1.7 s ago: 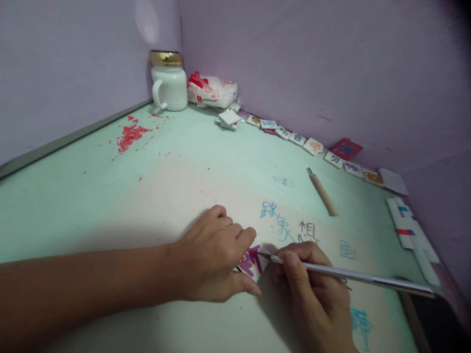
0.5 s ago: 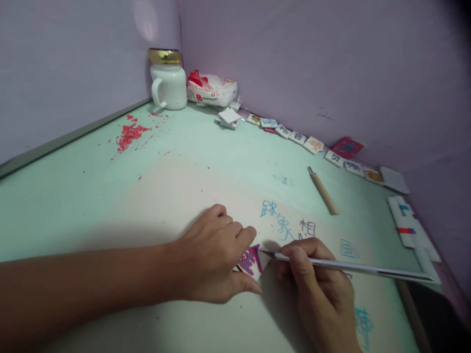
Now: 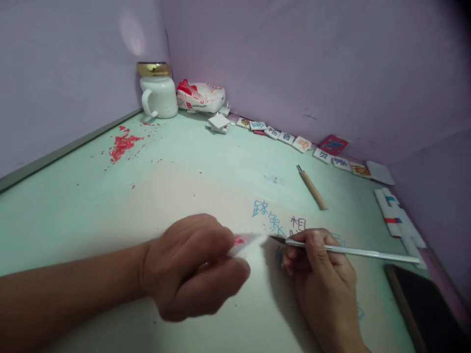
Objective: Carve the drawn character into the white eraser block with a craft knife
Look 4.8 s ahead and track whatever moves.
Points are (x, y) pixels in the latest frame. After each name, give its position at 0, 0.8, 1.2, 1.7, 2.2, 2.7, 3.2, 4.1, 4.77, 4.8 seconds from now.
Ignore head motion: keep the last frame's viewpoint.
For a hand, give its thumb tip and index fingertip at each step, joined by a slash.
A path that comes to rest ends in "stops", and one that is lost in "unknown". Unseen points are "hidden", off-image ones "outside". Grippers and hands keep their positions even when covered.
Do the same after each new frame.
white eraser block with purple character: (239, 257) (232, 250) (238, 253) (239, 254) (241, 259) stops
silver craft knife: (342, 250) (341, 249) (333, 254) (326, 257) (330, 286) (319, 288) (310, 287) (309, 285) (317, 280) (316, 279)
right hand: (307, 228)/(295, 245) (308, 228)/(293, 243) (293, 237)/(281, 251) (277, 242)/(272, 261) (272, 259)/(265, 278) (266, 264)/(259, 270) (263, 264)/(257, 269) (262, 260)/(255, 267) (260, 258)/(256, 269) (262, 256)/(257, 268)

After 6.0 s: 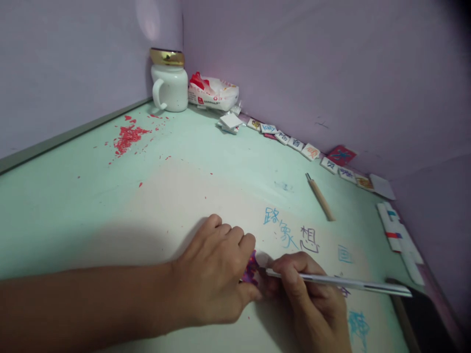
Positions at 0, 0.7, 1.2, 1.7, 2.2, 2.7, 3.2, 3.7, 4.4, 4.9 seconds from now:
silver craft knife: (333, 280) (349, 272) (337, 269) (330, 265) (335, 261) (328, 263) (321, 256) (331, 261) (324, 259) (329, 261)
left hand: (260, 288)/(247, 260) (239, 278)/(260, 256) (250, 275)/(262, 253) stops
right hand: (285, 260)/(276, 282) (304, 253)/(289, 271) (294, 253)/(285, 275) (289, 253)/(283, 273) (296, 248)/(288, 276) (289, 249)/(282, 275) (289, 247)/(282, 273) (293, 248)/(284, 276) (292, 248)/(281, 272) (290, 248)/(283, 277)

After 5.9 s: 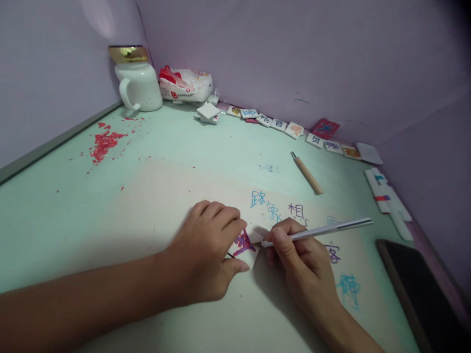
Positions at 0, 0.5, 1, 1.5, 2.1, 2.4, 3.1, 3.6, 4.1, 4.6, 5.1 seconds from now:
silver craft knife: (311, 232) (315, 229) (309, 233) (310, 233) (305, 233) (322, 229) (317, 236) (318, 241) stops
right hand: (272, 227)/(268, 252) (277, 223)/(274, 250) (270, 228)/(268, 256) (270, 227)/(269, 255) (272, 227)/(269, 256) (288, 218)/(280, 242) (274, 229)/(267, 248) (269, 234)/(267, 251) (268, 232)/(269, 260) (272, 231)/(270, 258) (273, 230)/(271, 255)

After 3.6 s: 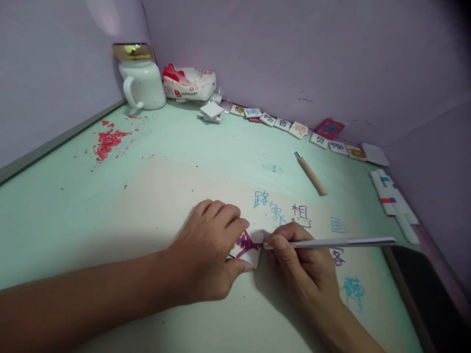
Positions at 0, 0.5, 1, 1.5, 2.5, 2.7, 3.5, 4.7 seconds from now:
silver craft knife: (323, 243) (322, 244) (324, 244) (323, 241) (332, 236) (329, 240) (321, 239) (358, 237)
left hand: (245, 259)/(247, 235) (247, 261)/(243, 238) (248, 262)/(241, 237) (248, 260)/(242, 237) (240, 252)/(252, 230) (242, 253)/(251, 232) (244, 256)/(248, 233) (249, 271)/(253, 238)
right hand: (272, 235)/(270, 251) (272, 232)/(272, 260) (276, 232)/(274, 259) (277, 231)/(274, 256) (287, 225)/(279, 243) (282, 228)/(278, 248) (274, 229)/(273, 252) (317, 210)/(297, 217)

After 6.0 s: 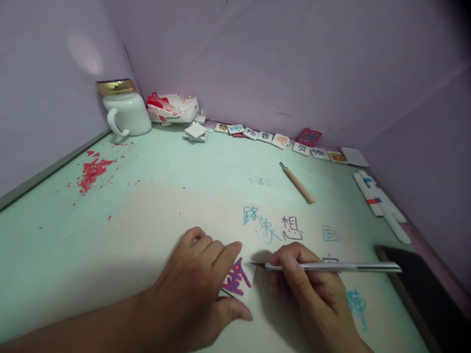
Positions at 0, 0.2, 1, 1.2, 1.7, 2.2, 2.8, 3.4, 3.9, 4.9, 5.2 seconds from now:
silver craft knife: (326, 267) (317, 258) (318, 302) (317, 303) (316, 303) (323, 305) (310, 280) (315, 287) (306, 272) (313, 284) (311, 291)
left hand: (249, 309)/(242, 253) (249, 302)/(240, 261) (245, 291)/(230, 275) (242, 290)/(230, 277) (239, 286)/(229, 275) (238, 287)/(230, 273) (250, 299)/(231, 272) (249, 297)/(231, 272) (250, 300)/(230, 272) (247, 298)/(231, 271) (241, 289)/(231, 271)
right hand: (281, 253)/(274, 277) (276, 246)/(268, 272) (263, 279)/(256, 290) (260, 279)/(255, 292) (260, 278)/(253, 290) (262, 279)/(255, 291) (263, 266)/(258, 287) (263, 267)/(257, 284) (264, 261)/(259, 281) (263, 265)/(258, 286) (256, 270)/(252, 289)

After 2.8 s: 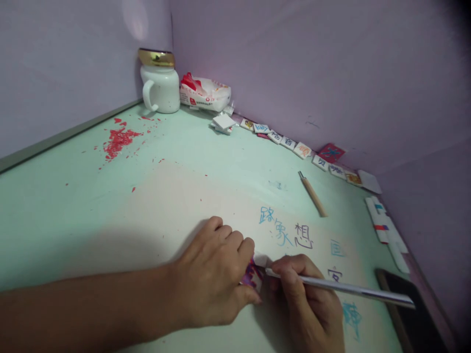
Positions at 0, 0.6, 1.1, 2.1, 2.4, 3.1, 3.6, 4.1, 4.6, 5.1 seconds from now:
silver craft knife: (332, 285) (337, 292) (328, 277) (336, 289) (335, 295) (348, 269) (341, 270) (335, 270) (334, 269) (341, 275)
left hand: (258, 291)/(245, 263) (258, 289)/(245, 263) (259, 292)/(244, 263) (257, 289)/(245, 262) (252, 280)/(245, 262) (271, 288)/(250, 265) (261, 287)/(246, 261) (250, 280)/(249, 256) (251, 280)/(249, 256) (249, 280)/(256, 255)
right hand: (284, 264)/(273, 282) (285, 265)/(273, 279) (284, 259)/(274, 277) (284, 263)/(275, 281) (279, 266)/(270, 283) (318, 250)/(297, 261) unknown

